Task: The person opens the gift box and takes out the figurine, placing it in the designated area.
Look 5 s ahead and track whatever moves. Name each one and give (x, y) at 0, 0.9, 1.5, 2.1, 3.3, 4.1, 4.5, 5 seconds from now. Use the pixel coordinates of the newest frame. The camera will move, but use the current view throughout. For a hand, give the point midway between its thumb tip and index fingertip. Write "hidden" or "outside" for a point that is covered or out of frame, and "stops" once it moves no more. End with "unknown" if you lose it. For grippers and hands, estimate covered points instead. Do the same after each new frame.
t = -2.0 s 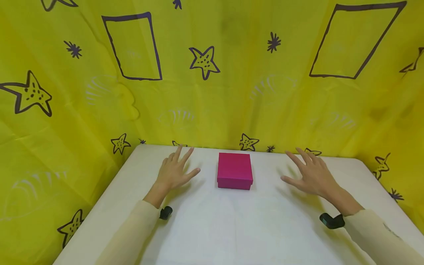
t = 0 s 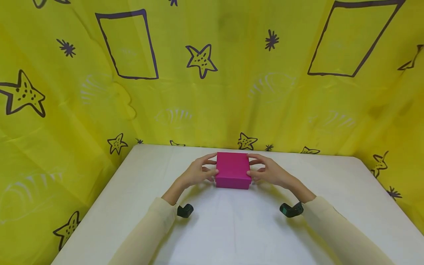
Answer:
magenta gift box lid: (233, 166) (233, 167) (234, 165) (234, 159) (234, 149) (234, 144) (234, 147) (233, 149)
left hand: (221, 163) (222, 165) (222, 164) (222, 158) (221, 149) (218, 139) (220, 141) (217, 148)
right hand: (250, 165) (251, 166) (251, 163) (253, 157) (253, 147) (254, 140) (253, 140) (252, 148)

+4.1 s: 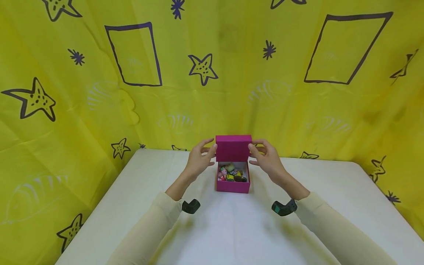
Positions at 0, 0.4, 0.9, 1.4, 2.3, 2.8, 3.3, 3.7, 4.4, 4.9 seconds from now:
magenta gift box lid: (234, 148) (234, 150) (233, 152) (233, 155) (232, 157) (225, 158) (208, 160) (195, 164) (177, 171) (170, 177)
left hand: (219, 143) (220, 145) (218, 151) (217, 159) (217, 159) (210, 161) (194, 164) (180, 167) (163, 174) (157, 180)
right hand: (253, 144) (253, 144) (251, 152) (252, 161) (253, 160) (246, 161) (229, 164) (214, 167) (196, 173) (189, 179)

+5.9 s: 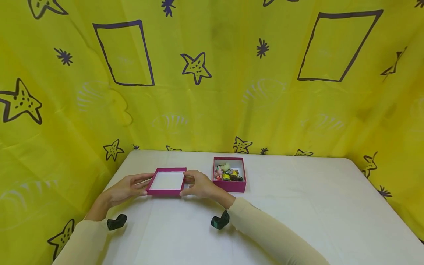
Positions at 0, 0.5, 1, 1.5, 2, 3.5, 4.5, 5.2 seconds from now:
left hand: (153, 184) (154, 185) (155, 186) (155, 185) (151, 180) (154, 172) (167, 168) (187, 164)
right hand: (184, 184) (184, 185) (184, 186) (185, 186) (186, 183) (190, 179) (217, 168) (229, 165)

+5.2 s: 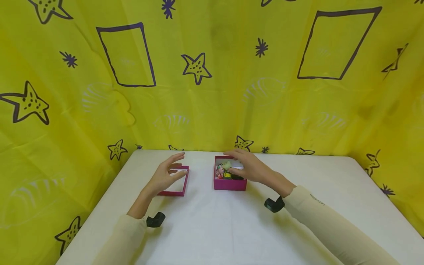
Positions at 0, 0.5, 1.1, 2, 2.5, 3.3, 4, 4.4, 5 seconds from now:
pale green figurine: (227, 166) (227, 166) (227, 166) (227, 166) (228, 166) (228, 164) (229, 162) (232, 161) (241, 161)
left hand: (189, 163) (204, 165) (215, 168) (220, 170) stops
right hand: (229, 164) (233, 164) (230, 166) (229, 169) (229, 171) (229, 168) (231, 165) (234, 165) (243, 166)

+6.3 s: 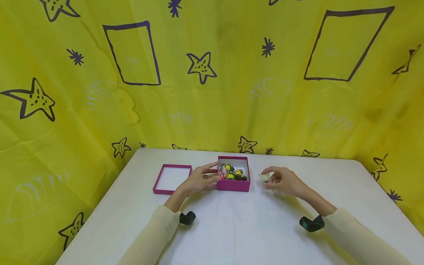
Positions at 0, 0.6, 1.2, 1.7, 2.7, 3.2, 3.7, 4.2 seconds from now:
right hand: (266, 181) (265, 185) (264, 186) (265, 186) (267, 186) (268, 184) (270, 177) (266, 172)

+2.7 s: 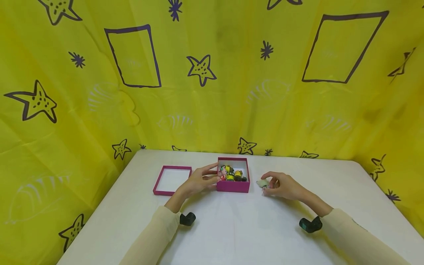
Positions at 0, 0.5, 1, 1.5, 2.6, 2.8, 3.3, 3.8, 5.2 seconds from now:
right hand: (266, 186) (268, 185) (269, 178) (266, 173) (236, 167) (231, 168) (227, 170) (224, 171) (225, 173)

